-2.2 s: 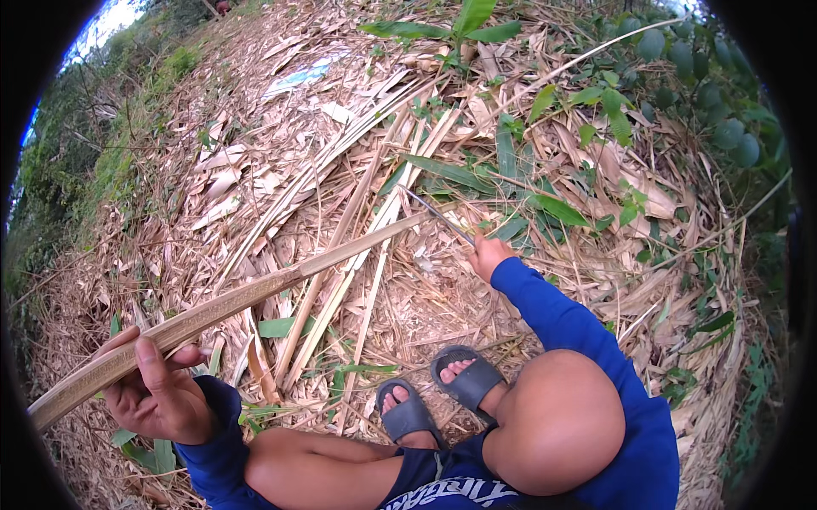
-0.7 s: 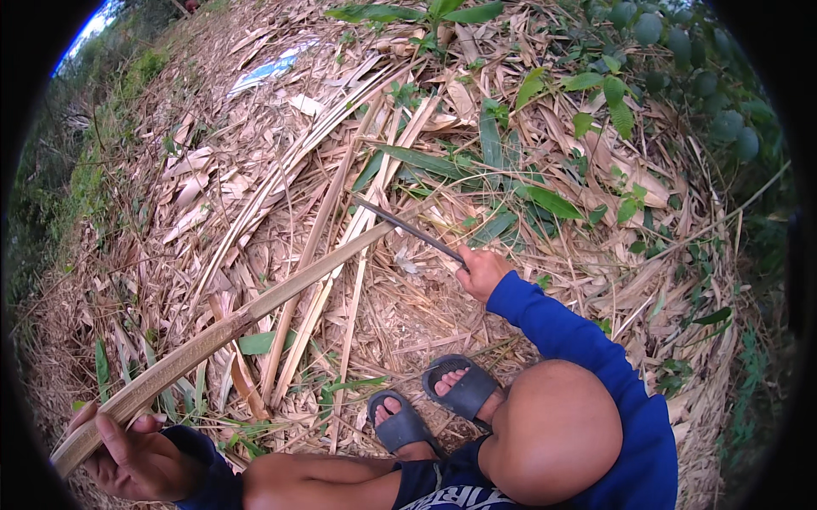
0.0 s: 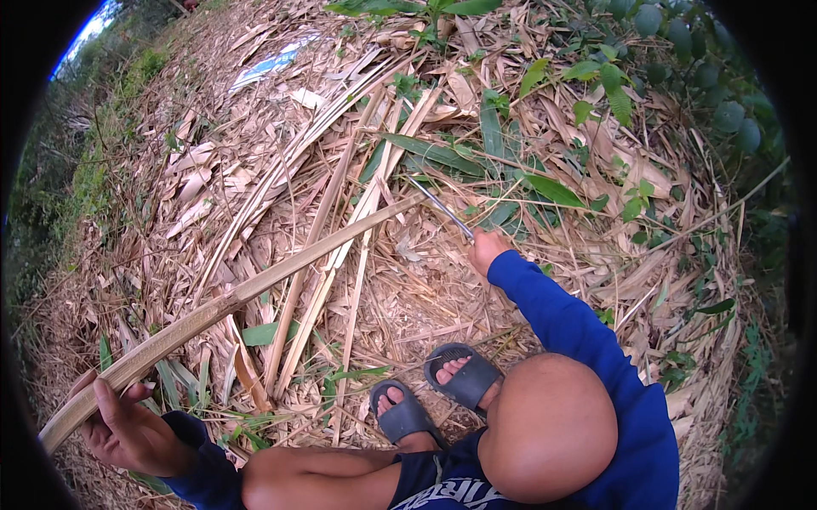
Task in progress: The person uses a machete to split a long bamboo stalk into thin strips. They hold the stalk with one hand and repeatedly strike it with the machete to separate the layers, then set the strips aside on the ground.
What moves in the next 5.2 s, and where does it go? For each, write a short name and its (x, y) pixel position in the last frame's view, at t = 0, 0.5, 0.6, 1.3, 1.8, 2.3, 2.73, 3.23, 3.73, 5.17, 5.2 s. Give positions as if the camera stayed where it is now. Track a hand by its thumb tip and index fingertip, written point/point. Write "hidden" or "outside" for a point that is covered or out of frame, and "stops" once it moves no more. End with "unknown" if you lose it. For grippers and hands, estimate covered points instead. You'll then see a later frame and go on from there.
machete with orange handle: (446, 212) (473, 202) (482, 198) (472, 216) (418, 270) (422, 274) (363, 335) (368, 321) (366, 328) (445, 217) (443, 215)
long curved bamboo strip: (232, 301) (164, 259) (199, 230) hidden hidden hidden hidden hidden hidden hidden hidden
straight pale bamboo strip: hidden hidden hidden (423, 222) (446, 231) (439, 258) (428, 264) (420, 223) (431, 234) (424, 261) (421, 259)
left hand: (94, 384)/(85, 367) (81, 373)/(77, 361) (125, 336)/(125, 326) (357, 306)/(340, 296) (373, 331)/(376, 336) (373, 369)/(377, 384) (363, 361)/(384, 386) (379, 357)/(387, 362) (405, 346)/(402, 349) (368, 397)/(368, 409) (366, 399)/(367, 411)
right hand: (474, 247)/(481, 243) (477, 226)/(466, 231) (482, 225)/(471, 227) (479, 260)/(497, 247) (453, 301)/(476, 292) (453, 296)/(477, 290) (415, 351)/(437, 337) (422, 343)/(441, 330) (411, 343)/(434, 331) (458, 259)/(481, 260) (466, 248)/(488, 250)

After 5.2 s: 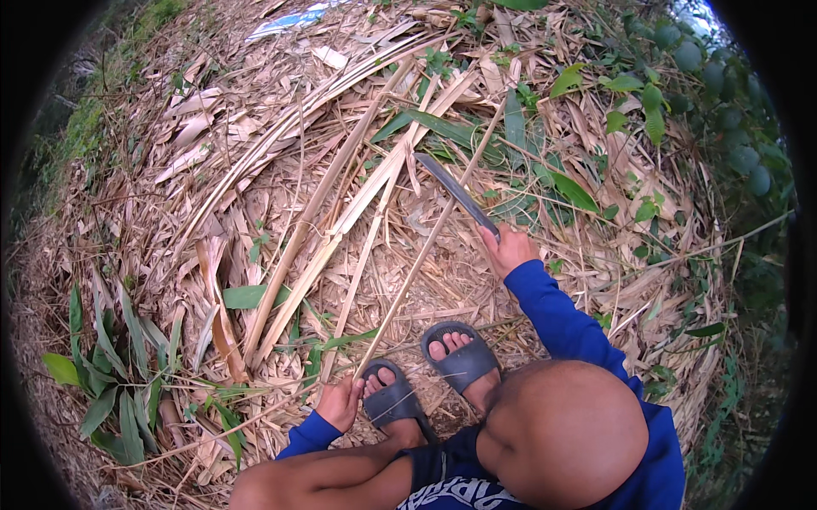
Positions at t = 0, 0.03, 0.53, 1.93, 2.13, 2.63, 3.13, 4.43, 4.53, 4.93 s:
machete with orange handle: (461, 196) (459, 194) (372, 295) (410, 240) (388, 281) (441, 210) (464, 196) (383, 251) (375, 265) (399, 203)
straight pale bamboo strip: (431, 238) (428, 236) (428, 232) (403, 258) (398, 263) (397, 289) (402, 298) (417, 191) (434, 195) (436, 193)
left hand: (358, 378)/(356, 392) (356, 380)/(355, 394) (358, 381)/(355, 393) (333, 419)/(331, 426) (323, 429)/(320, 434) (316, 450)/(312, 460) (322, 448)/(318, 458) (355, 363)/(345, 372) (359, 363)/(351, 372) (360, 371)/(357, 384)
right hand: (470, 241)/(490, 245) (479, 231)/(498, 237) (412, 314)/(437, 304) (444, 265)/(467, 263) (427, 293)/(451, 287) (472, 228)/(490, 232) (486, 219)/(505, 228) (438, 291)/(457, 273) (432, 298)/(456, 282) (440, 263)/(470, 257)

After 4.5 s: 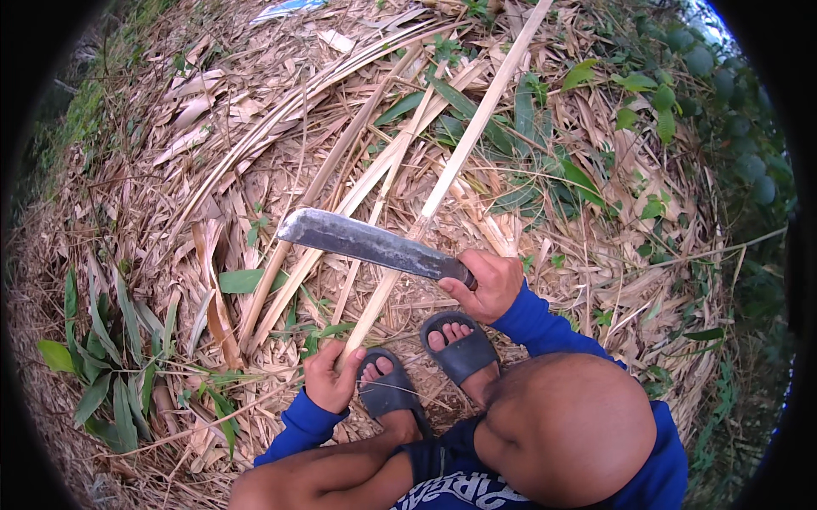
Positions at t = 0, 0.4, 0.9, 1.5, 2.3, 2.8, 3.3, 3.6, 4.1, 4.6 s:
machete with orange handle: (383, 247) (411, 184) (365, 273) (397, 233) (533, 96) (465, 165) (505, 135) (506, 141) (590, 84) (624, 142)
straight pale bamboo strip: (447, 178) (449, 177) (461, 187) (453, 192) (430, 252) (460, 248) (448, 255) (449, 261) (472, 275) (484, 246)
left hand: (360, 349)/(351, 358) (361, 357)/(357, 370) (363, 363)/(358, 376) (341, 381)/(334, 385) (415, 497)/(415, 467) outside/(434, 490) (405, 453)/(422, 428) (404, 449)/(417, 423) (414, 414)/(420, 386) (381, 393)/(380, 367)
right hand: (440, 285)/(465, 269) (451, 249)/(482, 245) (425, 294)/(458, 273) (455, 250)/(488, 242) (560, 146)/(569, 158) (513, 210)/(532, 215) (548, 178)/(565, 185) (555, 183)/(564, 183) (612, 132)/(612, 144) (613, 205)/(587, 227)

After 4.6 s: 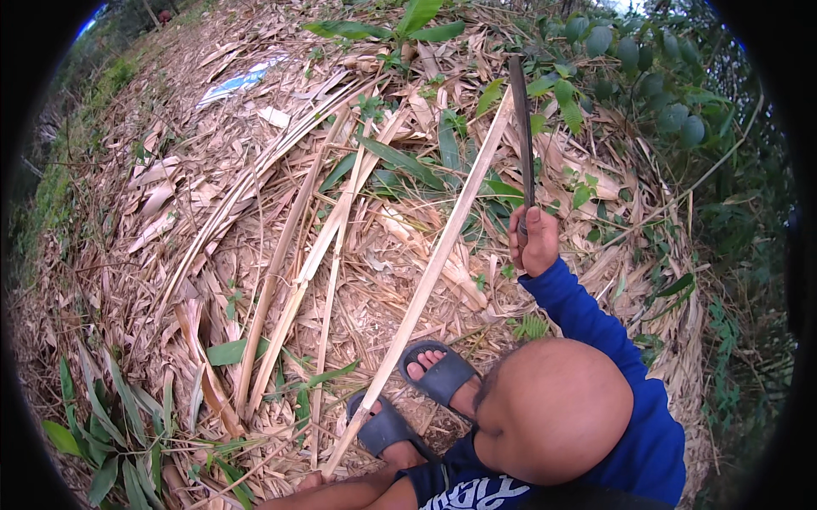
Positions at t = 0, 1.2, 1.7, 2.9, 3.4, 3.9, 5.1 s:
machete with orange handle: (525, 147) (333, 337) (339, 341) (367, 238) (397, 208) (421, 185) (497, 144)
straight pale bamboo strip: (430, 275) (398, 204) (403, 211) (420, 224) (410, 240) (402, 272) (417, 297)
left hand: (372, 426)/(365, 404) (365, 358)/(361, 351) (366, 362)/(361, 355) (349, 393)/(338, 375) (336, 416)/(323, 399) (309, 462)/(306, 468) (333, 468)/(327, 458)
right hand: (529, 204)/(514, 232) (386, 349)/(412, 325) (391, 348)/(421, 321) (419, 270)/(447, 260) (444, 240)/(472, 234) (464, 222)/(486, 216) (471, 178)/(474, 188)

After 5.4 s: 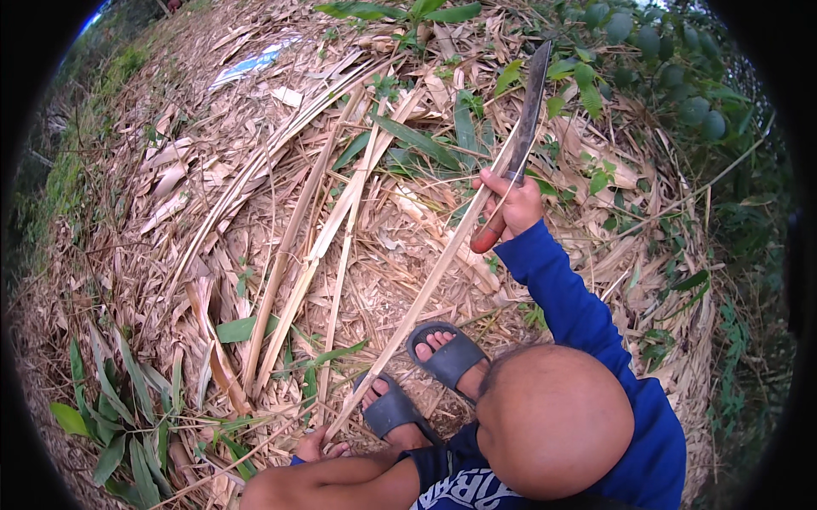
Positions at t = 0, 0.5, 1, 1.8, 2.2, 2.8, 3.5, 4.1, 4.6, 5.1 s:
machete with orange handle: (526, 130) (489, 132) (458, 198) (339, 308) (351, 286) (374, 240) (347, 261) (349, 269) (366, 241) (375, 221)
straight pale bamboo strip: (431, 280) (425, 237) (380, 208) (406, 190) (403, 211) (384, 250) (359, 230) (407, 219) (395, 248) (373, 277)
left hand: (341, 442)/(334, 430) (379, 339)/(390, 333) (335, 327)/(345, 330) (370, 316)/(377, 324) (363, 336)/(374, 335) (337, 377)/(347, 375) (339, 354)/(348, 359) (371, 339)/(378, 341) (349, 379)/(357, 371) (325, 412)/(333, 407)
right hand: (485, 171)/(484, 174) (454, 177)/(451, 188) (478, 243)/(454, 272) (396, 328)/(428, 303) (406, 308)/(439, 288) (425, 270)/(457, 257) (405, 291)/(428, 279) (403, 298)/(431, 285) (419, 268)/(447, 255) (432, 243)/(462, 230)

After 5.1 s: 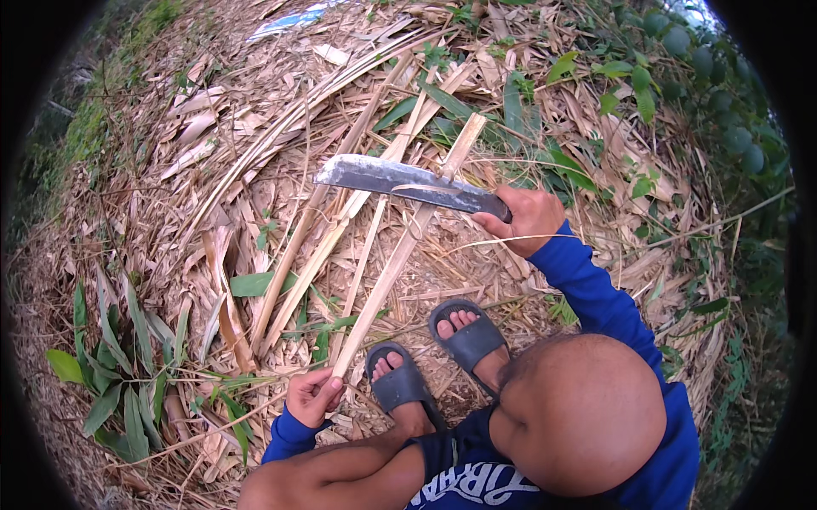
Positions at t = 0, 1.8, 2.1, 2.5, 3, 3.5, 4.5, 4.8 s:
machete with orange handle: (419, 186) (404, 201) (408, 199) (426, 170) (511, 94) (371, 231) (433, 156) (458, 136)
straight pale bamboo strip: (407, 245) (447, 199) (448, 211) (432, 221) (408, 263) (435, 192) (448, 214) (437, 209)
left hand: (337, 381)/(346, 376) (387, 332)/(391, 329) (379, 339)/(382, 334) (363, 357)/(365, 344) (335, 392)/(340, 386) (386, 315)/(389, 310) (383, 348)/(383, 337) (376, 344)/(381, 343)
right hand: (477, 218)/(507, 209) (453, 241)/(482, 239) (461, 237)/(493, 227) (476, 210)/(505, 199) (537, 145)/(554, 160) (428, 265)/(460, 256) (473, 206)/(498, 209) (493, 200)/(512, 208)

